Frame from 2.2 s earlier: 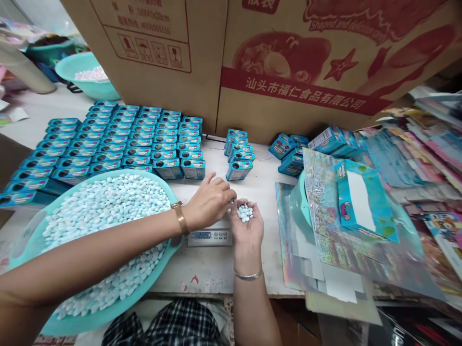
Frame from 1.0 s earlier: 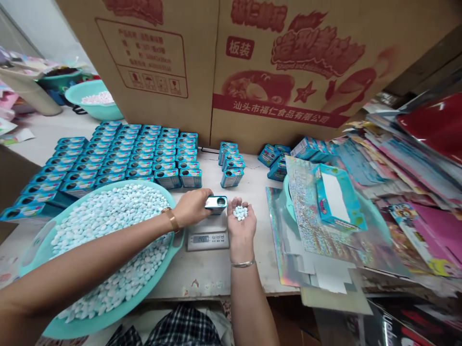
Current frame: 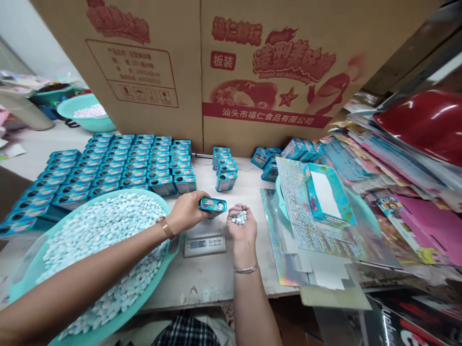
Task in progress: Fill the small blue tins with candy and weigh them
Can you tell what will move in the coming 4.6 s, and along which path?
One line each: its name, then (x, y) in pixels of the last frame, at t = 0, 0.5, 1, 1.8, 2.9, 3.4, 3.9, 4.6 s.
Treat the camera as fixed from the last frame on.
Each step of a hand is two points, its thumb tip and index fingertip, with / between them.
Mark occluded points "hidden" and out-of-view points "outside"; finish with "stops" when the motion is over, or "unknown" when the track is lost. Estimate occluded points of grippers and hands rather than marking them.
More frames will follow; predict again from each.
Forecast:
small blue candy tin: (213, 205) (204, 211) (204, 211) (204, 211) (204, 211) (204, 211) (204, 211) hidden
handful of pale blue candies: (240, 217) (257, 225) (253, 220) (237, 205) (233, 208) (231, 208) (252, 211) (236, 210)
left hand: (213, 212)/(211, 201) (189, 211)/(186, 182) (181, 213)/(183, 192) (226, 203)/(233, 199) (225, 206)/(226, 210) (226, 199)/(227, 202) (212, 179)/(211, 183) (229, 213)/(236, 206)
right hand: (242, 205)/(246, 209) (261, 213)/(262, 217) (255, 207)/(256, 214) (238, 188)/(238, 194) (233, 192)/(234, 194) (233, 194)/(236, 196) (256, 201)/(261, 204) (238, 194)/(240, 200)

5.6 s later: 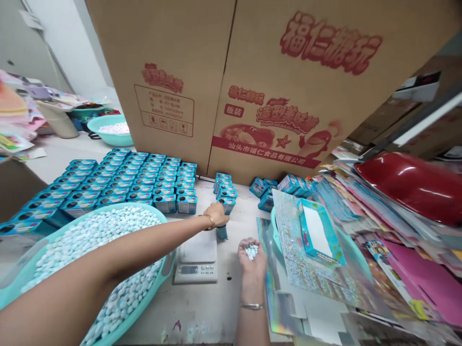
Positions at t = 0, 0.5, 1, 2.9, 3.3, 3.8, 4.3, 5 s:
small blue candy tin: (222, 230) (225, 211) (227, 205) hidden hidden hidden (219, 214) (219, 214)
small blue candy tin: hidden hidden hidden hidden hidden hidden outside (51, 269)
small blue candy tin: hidden hidden hidden hidden hidden hidden outside (7, 305)
handful of pale blue candies: (251, 252) (238, 223) (243, 215) hidden hidden hidden hidden hidden
left hand: (228, 216)/(222, 211) (228, 209)/(216, 204) (232, 216)/(218, 198) outside unknown
right hand: (255, 239)/(258, 245) (244, 208)/(239, 207) (247, 200)/(243, 201) unknown

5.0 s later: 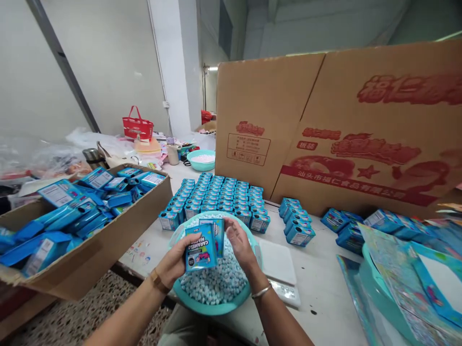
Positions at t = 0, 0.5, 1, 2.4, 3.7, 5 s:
small blue candy tin: (214, 235) (222, 236) (200, 268) (192, 248) (204, 236) (207, 242)
small blue candy tin: (200, 248) (188, 243) hidden (195, 237) (202, 225) (206, 232)
left hand: (202, 235)/(205, 233) (188, 232)/(193, 232) unknown
right hand: (227, 228)/(223, 220) (231, 235)/(237, 220) (219, 265)/(204, 241) (224, 250)/(232, 236) (216, 205)/(214, 210) (225, 217)/(222, 220)

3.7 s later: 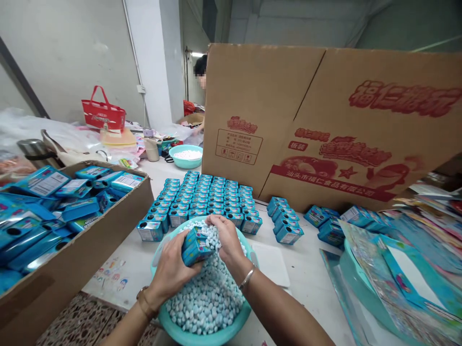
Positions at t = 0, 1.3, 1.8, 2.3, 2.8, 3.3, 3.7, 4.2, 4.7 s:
small blue candy tin: (197, 252) (200, 257) (200, 253) (201, 248) (200, 249) (193, 251) (197, 262) (182, 274) (191, 265)
small blue candy tin: (193, 238) (198, 245) (196, 241) (198, 236) (197, 235) (194, 235) (201, 242) (191, 254) (192, 250)
left hand: (199, 257)/(191, 229) (198, 265)/(197, 239) (204, 258)/(192, 232) (203, 258)/(192, 231) (202, 258)/(191, 232) (201, 259)/(190, 232) (201, 269)/(186, 237) (183, 272)/(190, 242) (182, 269)/(191, 250)
right hand: (212, 215)/(209, 220) (220, 226)/(216, 229) (213, 216)/(213, 220) (213, 212)/(207, 220) (210, 209)/(202, 217) (223, 221)/(214, 219) (226, 229)/(216, 217) (224, 257)/(220, 234) (211, 248)/(211, 238)

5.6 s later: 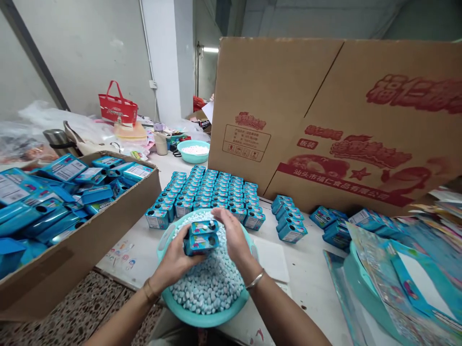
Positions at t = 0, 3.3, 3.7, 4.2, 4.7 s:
small blue candy tin: (201, 243) (283, 241) stops
handful of pale blue candies: hidden (257, 241) (308, 235) (303, 234) (306, 237)
left hand: (206, 253)/(198, 224) (241, 258)/(218, 216) (287, 251)/(289, 231) (288, 247)/(291, 238) (291, 249)/(292, 238)
right hand: (220, 210)/(212, 213) (260, 228)/(257, 230) (322, 224)/(312, 226) (312, 222)/(306, 227) (311, 225)/(311, 229)

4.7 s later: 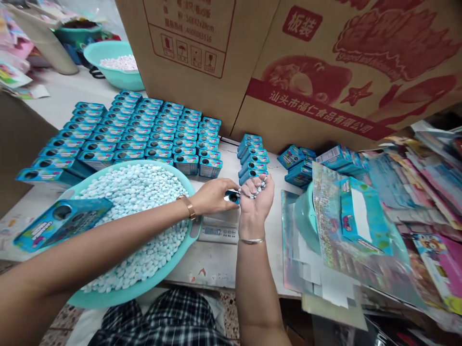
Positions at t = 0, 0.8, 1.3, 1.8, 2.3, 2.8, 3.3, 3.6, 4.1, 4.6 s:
handful of pale blue candies: (257, 189) (251, 196) (257, 192) (270, 198) (254, 194) (263, 192) (270, 196) (261, 189) (259, 188) (250, 187)
left hand: (237, 205)/(241, 192) (232, 201)/(235, 194) (226, 196)/(231, 191) (223, 193)/(227, 191) (227, 188)/(232, 187) (223, 188)/(232, 184) (224, 191)/(234, 196) (228, 198)/(233, 182) (228, 205)/(234, 186) (230, 205)/(232, 190)
right hand: (266, 174)/(264, 180) (269, 176)/(261, 183) (271, 175)/(263, 182) (283, 182)/(279, 193) (272, 178)/(263, 184) (275, 178)/(269, 184) (282, 183)/(279, 189) (274, 175)/(264, 181) (269, 173)/(261, 181) (260, 173)/(252, 181)

